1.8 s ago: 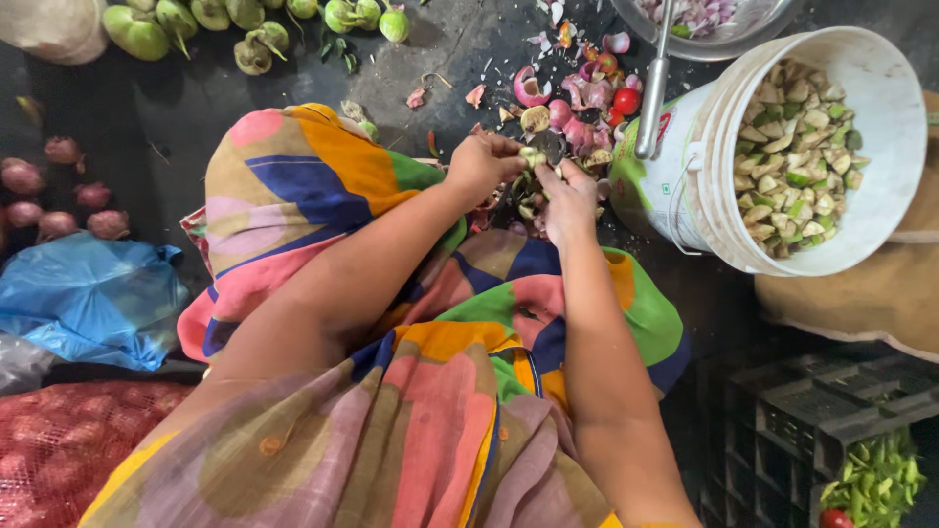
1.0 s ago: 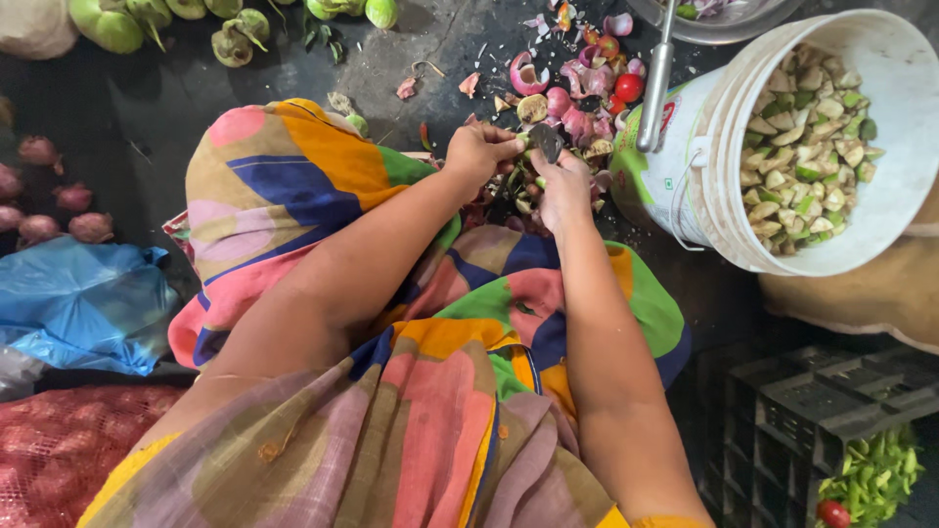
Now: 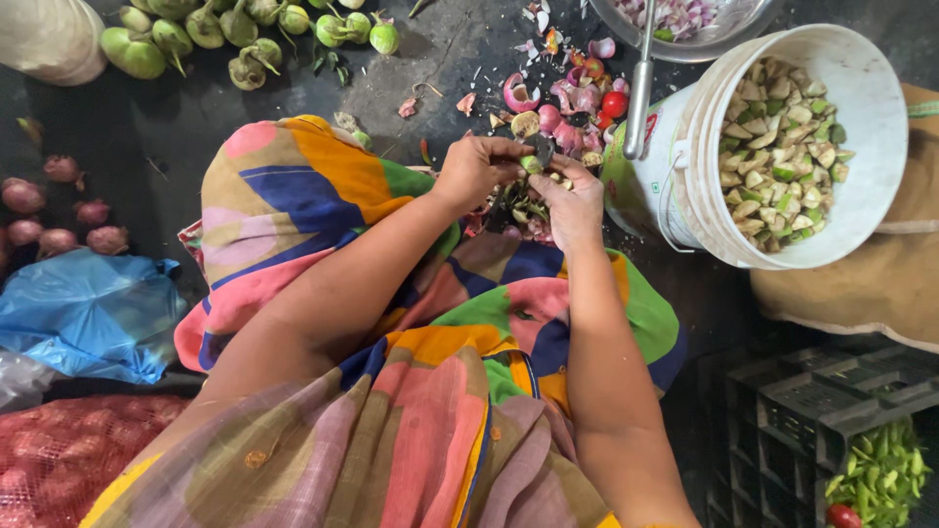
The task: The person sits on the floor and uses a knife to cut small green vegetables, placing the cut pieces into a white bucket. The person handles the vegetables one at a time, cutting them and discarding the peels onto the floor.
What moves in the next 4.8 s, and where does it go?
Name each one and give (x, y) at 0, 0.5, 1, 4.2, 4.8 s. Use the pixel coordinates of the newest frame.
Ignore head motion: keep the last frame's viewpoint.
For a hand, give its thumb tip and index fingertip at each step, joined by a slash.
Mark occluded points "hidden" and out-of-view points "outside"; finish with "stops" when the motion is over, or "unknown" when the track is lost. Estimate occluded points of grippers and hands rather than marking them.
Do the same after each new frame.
left hand: (518, 172)/(528, 149) (519, 175)/(525, 157) (514, 173)/(516, 166) outside (457, 281)/(454, 259)
right hand: (535, 179)/(541, 160) (538, 179)/(543, 168) (530, 177)/(531, 168) outside (734, 517)/(767, 486)

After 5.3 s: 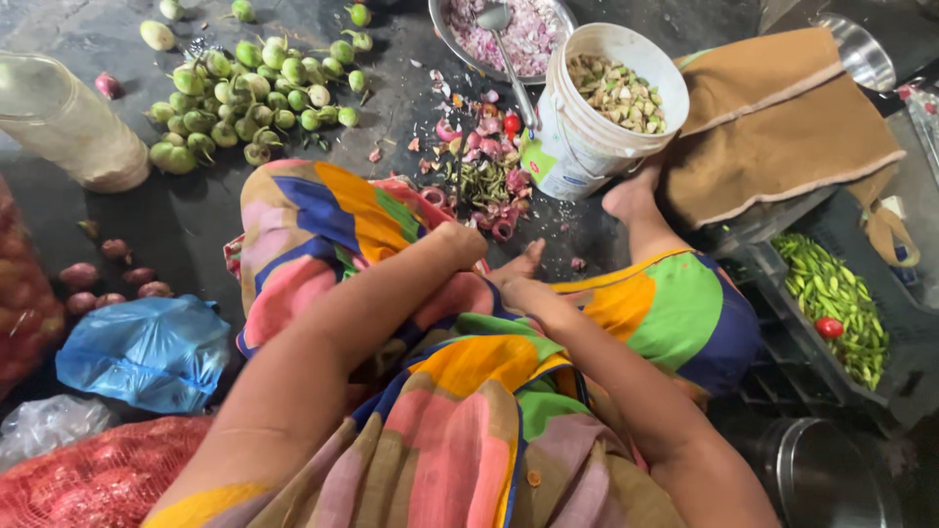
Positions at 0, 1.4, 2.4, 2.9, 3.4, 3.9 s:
large round green eggplant: (173, 157) (173, 157) (173, 157) (173, 157) (173, 157) (191, 134)
dark curved cutting blade: hidden (459, 263) (464, 289) hidden hidden hidden
left hand: (475, 269)/(471, 258) (456, 268)/(452, 261) (452, 280)/(449, 277) (465, 217)/(456, 205) (211, 123)/(168, 126) (210, 146)/(164, 134)
right hand: (484, 290)/(480, 272) (465, 269)/(474, 265) (462, 301)/(464, 297) (526, 251)/(530, 241) (614, 246)/(624, 234) (607, 271)/(613, 262)

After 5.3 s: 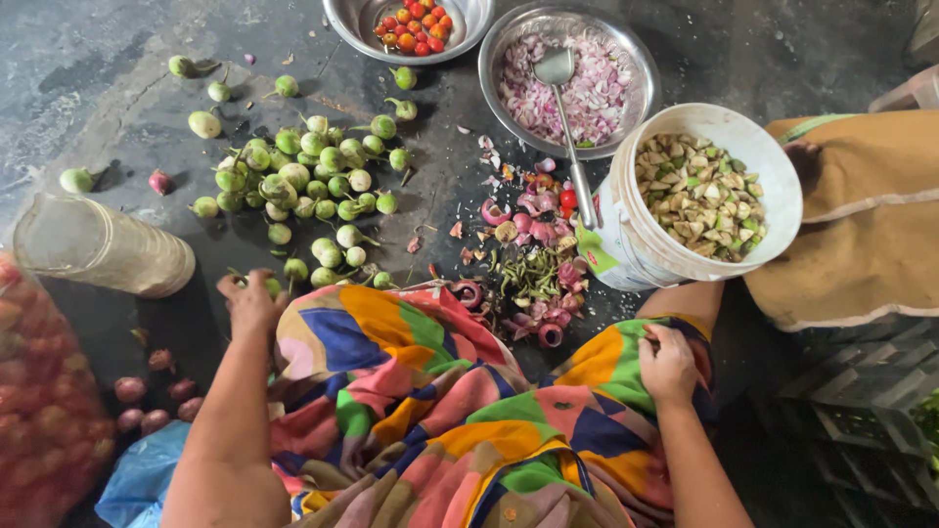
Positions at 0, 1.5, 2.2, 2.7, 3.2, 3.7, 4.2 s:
large round green eggplant: (270, 286) (500, 296) (492, 271) (487, 282) (490, 262) (479, 268) (544, 352)
left hand: (290, 289)/(268, 260) (503, 333)/(488, 263) (492, 295)/(490, 253) (490, 294)/(489, 266) (500, 274)/(491, 240) (496, 267)/(474, 245) (493, 323)/(482, 312)
right hand: (641, 340)/(647, 327) (518, 290)/(516, 286) (514, 281)/(513, 274) (513, 287)/(512, 280) (518, 267)/(521, 262) (539, 307)/(543, 290) (534, 357)/(535, 331)

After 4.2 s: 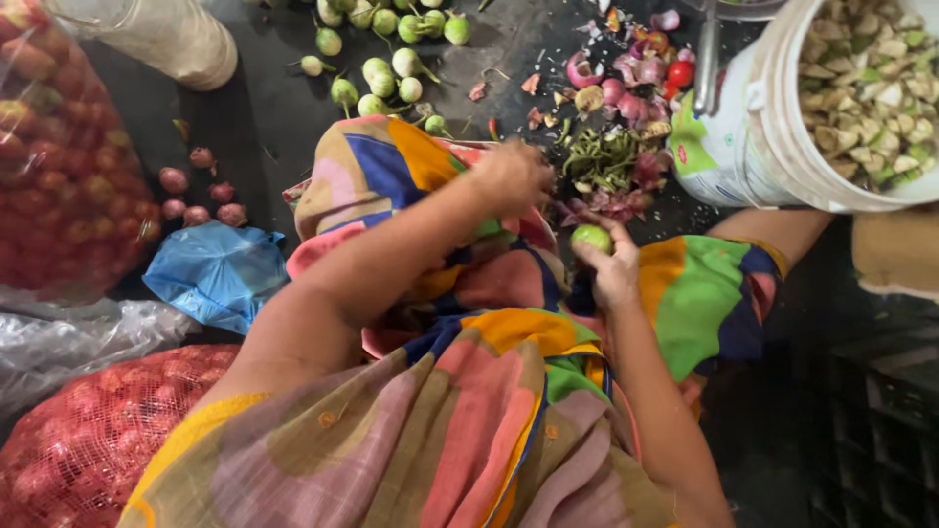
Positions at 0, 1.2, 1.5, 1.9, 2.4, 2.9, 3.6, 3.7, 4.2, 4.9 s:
large round green eggplant: (591, 241) (590, 222) (576, 193) (569, 180) (580, 161) (581, 162) (569, 160) (570, 165) (569, 166) (667, 104)
left hand: (544, 199)/(535, 184) (508, 193)/(500, 179) (550, 202)/(547, 156) (549, 200)/(569, 157) (566, 185)/(582, 133) (566, 185)/(581, 135) (567, 161)/(572, 139) (560, 153)/(557, 159) (572, 158)/(568, 159) (531, 86)/(513, 52)
right hand: (577, 244)/(587, 218) (576, 229)/(592, 199) (567, 215)/(590, 175) (565, 206)/(587, 165) (583, 186)/(602, 146) (585, 182)/(599, 149) (587, 174)/(586, 155) (581, 163)/(577, 171) (587, 161)/(581, 158) (694, 109)/(676, 92)

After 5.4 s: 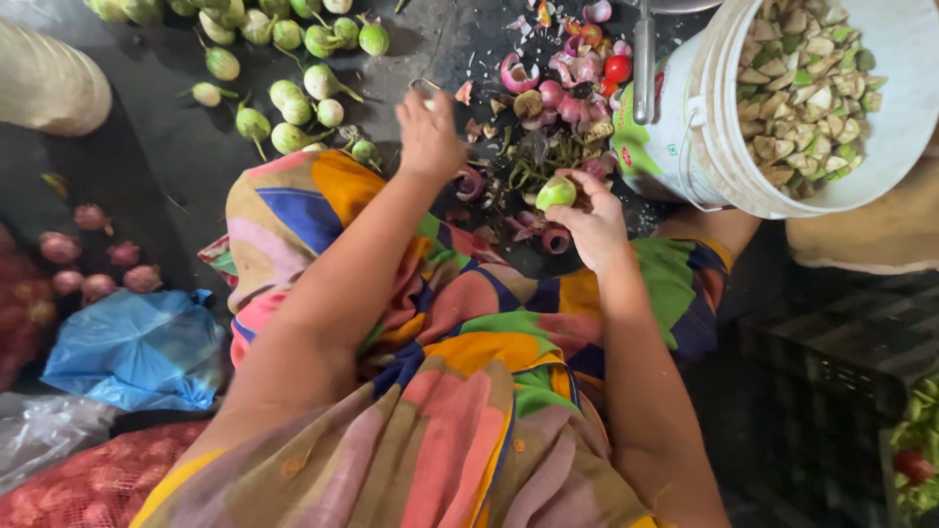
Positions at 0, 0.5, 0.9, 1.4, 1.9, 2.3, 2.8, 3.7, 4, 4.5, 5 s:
large round green eggplant: (556, 194) (523, 177) (519, 173) (516, 169) (522, 162) (537, 136) (517, 134) (519, 170) (517, 169) (512, 161) (521, 159)
left hand: (466, 142)/(453, 100) (515, 194)/(520, 157) (508, 189)/(522, 154) (511, 179)/(514, 162) (518, 163)/(518, 155) (530, 140)/(525, 130) (514, 124)/(519, 125) (510, 188)/(511, 160) (508, 186)/(512, 157) (508, 172)/(508, 166) (512, 176)/(510, 159)
right hand: (553, 210)/(559, 173) (526, 201)/(536, 174) (530, 191)/(536, 166) (523, 183)/(523, 165) (533, 169)/(531, 162) (555, 153)/(555, 141) (551, 150)/(547, 145) (527, 186)/(534, 168) (523, 184)/(526, 168) stops

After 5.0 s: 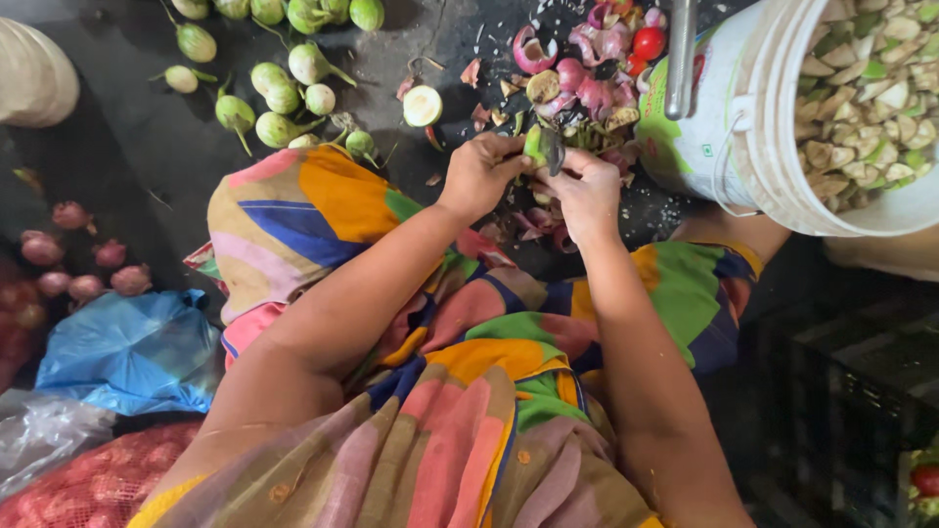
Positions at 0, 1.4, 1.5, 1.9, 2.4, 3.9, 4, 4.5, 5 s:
large round green eggplant: (536, 144) (535, 166) (537, 161) (533, 154) (506, 153) (527, 183) (534, 199) (511, 162) (537, 178)
left hand: (525, 163)/(523, 143) (524, 165)/(539, 158) (524, 162)/(536, 149) (522, 158)/(530, 136) (502, 153)/(503, 142) (518, 184)/(514, 165) (532, 214)/(533, 188) (509, 172)/(521, 141) (523, 190)/(528, 131)
right hand: (541, 166)/(537, 153) (559, 177)/(561, 155) (556, 171)/(559, 152) (549, 168)/(550, 152) (528, 166)/(529, 149) (545, 161)/(536, 161) (552, 170)/(532, 177) outside (540, 192)/(543, 170)

